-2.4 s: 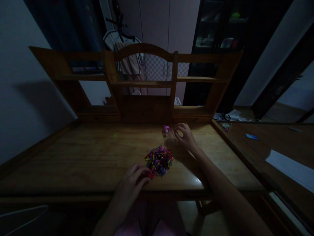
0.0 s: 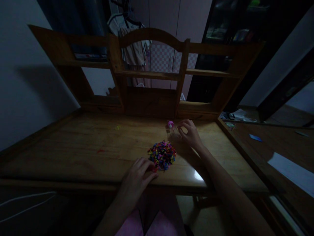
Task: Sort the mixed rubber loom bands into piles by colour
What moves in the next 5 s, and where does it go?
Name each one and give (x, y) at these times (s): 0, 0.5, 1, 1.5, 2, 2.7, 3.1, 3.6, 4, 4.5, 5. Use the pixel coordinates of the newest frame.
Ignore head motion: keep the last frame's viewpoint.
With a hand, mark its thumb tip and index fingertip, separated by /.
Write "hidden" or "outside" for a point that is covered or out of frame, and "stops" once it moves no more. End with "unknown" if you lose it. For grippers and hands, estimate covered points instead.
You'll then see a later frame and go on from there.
pink loom band: hidden hidden hidden hidden hidden hidden (154, 162) (147, 156) (138, 129) stops
left hand: (156, 171)/(155, 170) (151, 168)/(157, 162) (150, 166)/(152, 164) (147, 164)/(155, 159) (143, 165)/(150, 162) (154, 168)/(156, 166) (152, 164)/(154, 164) (145, 155)/(146, 154) (140, 128)/(139, 128) (139, 125)/(139, 126) (148, 148)/(151, 149)
right hand: (180, 129)/(177, 129) (180, 128)/(178, 128) (180, 128)/(178, 128) (180, 128)/(178, 128) (180, 128)/(179, 128) (180, 128)/(178, 129) (180, 128)/(178, 128) (180, 129)/(178, 129) (182, 127)/(180, 128) (180, 128)/(178, 128) (171, 141)/(168, 139)

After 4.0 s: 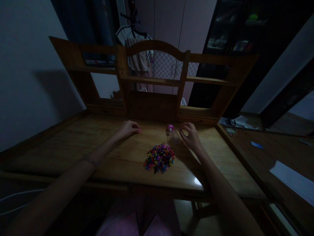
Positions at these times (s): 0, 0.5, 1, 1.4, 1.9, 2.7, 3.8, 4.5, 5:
left hand: (141, 130)/(140, 131) (140, 127)/(140, 128) (148, 150)/(150, 151) (141, 149)/(143, 149) stops
right hand: (181, 131)/(179, 131) (179, 131)/(177, 131) (170, 143)/(168, 142) (168, 144)/(166, 144) (169, 146)/(165, 144) (167, 142)/(166, 142) (167, 145)/(164, 145) (168, 143)/(166, 143) (168, 144)/(168, 144)

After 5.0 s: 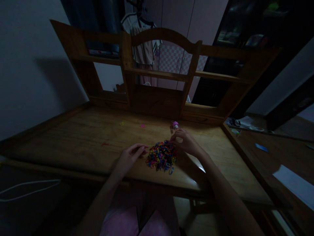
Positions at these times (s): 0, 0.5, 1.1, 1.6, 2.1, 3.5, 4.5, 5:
pink loom band: hidden hidden hidden (174, 148) (176, 135) (157, 134) (148, 128) (144, 126)
left hand: (144, 148)/(147, 147) (144, 148)/(147, 147) (144, 148)/(147, 147) (144, 148)/(147, 148) (139, 144)/(141, 143) (159, 134)/(159, 134) (152, 133)/(152, 133) (153, 149)/(156, 148)
right hand: (172, 142)/(172, 142) (176, 141)/(175, 141) (176, 145)/(172, 145) (177, 145)/(173, 145) (177, 136)/(176, 135) (183, 130)/(181, 128) (190, 127)/(188, 127) (188, 126)/(188, 128)

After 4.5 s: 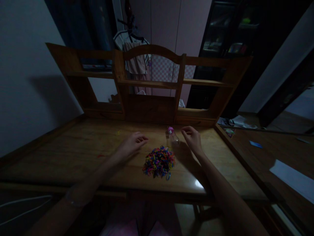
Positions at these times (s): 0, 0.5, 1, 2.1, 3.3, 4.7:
pink loom band: hidden hidden hidden hidden (149, 166) (143, 161)
left hand: (147, 140)/(147, 140) (149, 156)/(152, 154) (148, 168)/(151, 163) (151, 170)/(149, 173) (146, 166)/(148, 169) (141, 161)/(141, 161)
right hand: (184, 131)/(182, 131) (181, 130)/(182, 132) (184, 130)/(183, 131) (184, 130)/(183, 131) (181, 131)/(180, 132) (163, 147)/(161, 147)

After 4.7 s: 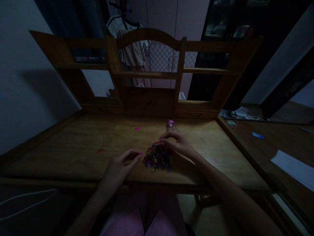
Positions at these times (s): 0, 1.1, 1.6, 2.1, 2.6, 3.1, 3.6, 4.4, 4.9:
pink loom band: (143, 155) hidden (137, 126) stops
red loom band: (160, 141) (163, 136) (145, 137) (100, 148) (100, 151) stops
left hand: (141, 155)/(141, 155) (154, 136)/(152, 133) (144, 141)/(146, 139) (100, 150)/(100, 147) (145, 149)/(148, 146) (151, 146)/(157, 140) (154, 145)/(156, 145) (148, 143)/(151, 142) (151, 152)/(152, 154)
right hand: (162, 140)/(161, 141) (167, 136)/(166, 135) (170, 133)/(166, 131) (172, 131)/(168, 128) (174, 129)/(170, 128) (168, 142)/(160, 140) (166, 141)/(162, 142) (166, 138)/(164, 141) (165, 138)/(165, 139)

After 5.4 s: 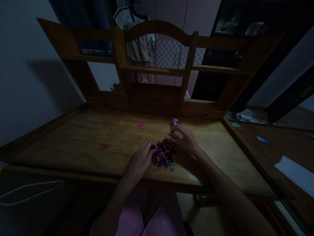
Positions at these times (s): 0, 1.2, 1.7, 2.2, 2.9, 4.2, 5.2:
yellow loom band: hidden hidden hidden hidden (153, 143) (122, 121) (121, 123)
blue loom band: hidden hidden (159, 145) (161, 144) (163, 142) (169, 138) (167, 137)
left hand: (155, 149)/(157, 150) (156, 146)/(160, 145) (159, 146)/(159, 144) (160, 144)/(159, 144) (153, 143)/(151, 143) (126, 116)/(124, 116) (159, 139)/(161, 134)
right hand: (170, 134)/(172, 135) (171, 133)/(172, 134) (171, 133)/(171, 134) (166, 144)/(163, 144) (167, 144)/(165, 144) (172, 138)/(171, 138) (170, 139)/(169, 134)

